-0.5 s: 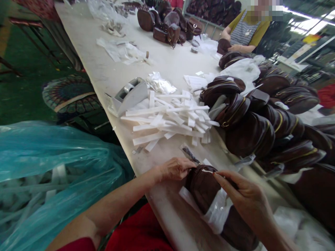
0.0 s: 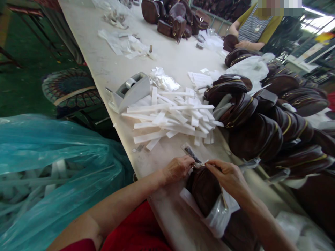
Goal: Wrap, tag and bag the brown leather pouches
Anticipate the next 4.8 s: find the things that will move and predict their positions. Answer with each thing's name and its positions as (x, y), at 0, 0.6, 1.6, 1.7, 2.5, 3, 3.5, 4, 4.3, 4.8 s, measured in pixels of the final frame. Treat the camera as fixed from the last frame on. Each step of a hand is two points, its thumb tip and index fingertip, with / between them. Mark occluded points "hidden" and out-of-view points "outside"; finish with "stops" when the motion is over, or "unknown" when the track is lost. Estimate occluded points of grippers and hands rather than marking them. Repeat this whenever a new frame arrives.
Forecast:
small hang tag with string: (224, 198) (225, 189) hidden hidden (219, 163) (219, 162) (219, 162) (207, 172) (198, 180) (198, 173)
left hand: (191, 166)/(194, 167) (189, 170)/(193, 171) (184, 158)/(184, 160) (185, 158)/(184, 160) (186, 155)/(188, 156) (192, 163)/(192, 160) (194, 162)/(194, 162) (186, 156)/(187, 157) (194, 162)/(196, 154) (193, 164)/(194, 151)
right hand: (206, 165)/(203, 168) (196, 163)/(196, 169) (192, 161)/(187, 162) (192, 161)/(187, 162) (193, 161)/(188, 163) (194, 160)/(190, 165) (194, 158)/(193, 163) (197, 165)/(195, 166) (199, 174)/(194, 169) (197, 175)/(192, 170)

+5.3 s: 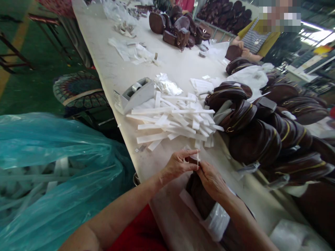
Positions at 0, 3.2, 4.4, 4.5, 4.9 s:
brown leather pouch with white wrap: (217, 211) outside stops
brown leather pouch with gold zipper: (255, 143) (287, 177) outside outside outside
left hand: (199, 168)/(199, 151) (303, 166)/(305, 171) outside outside/(245, 250) (236, 240)/(232, 231)
right hand: (195, 167)/(192, 169) outside outside outside outside/(268, 229)

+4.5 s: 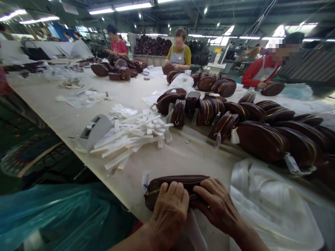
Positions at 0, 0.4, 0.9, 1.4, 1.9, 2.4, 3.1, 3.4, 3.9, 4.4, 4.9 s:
brown leather pouch with gold zipper: (178, 192) (181, 189) (181, 188) (191, 192) (216, 198) (197, 185) (198, 188) (189, 177) (190, 180) (191, 182) (192, 186)
white foam strip: hidden hidden hidden hidden hidden hidden hidden hidden (169, 130) (197, 167) (197, 176)
left hand: (183, 196)/(187, 191) (178, 189)/(176, 185) (177, 177)/(171, 168) (191, 184)/(186, 172) unknown
right hand: (194, 199)/(194, 192) (197, 190)/(199, 171) (193, 181)/(196, 176) (201, 188)/(205, 189) (246, 227)/(250, 213) outside (204, 162)/(201, 160) (178, 134)/(174, 133) (180, 133)/(177, 133) (223, 185)/(217, 178) (227, 195)/(215, 182)

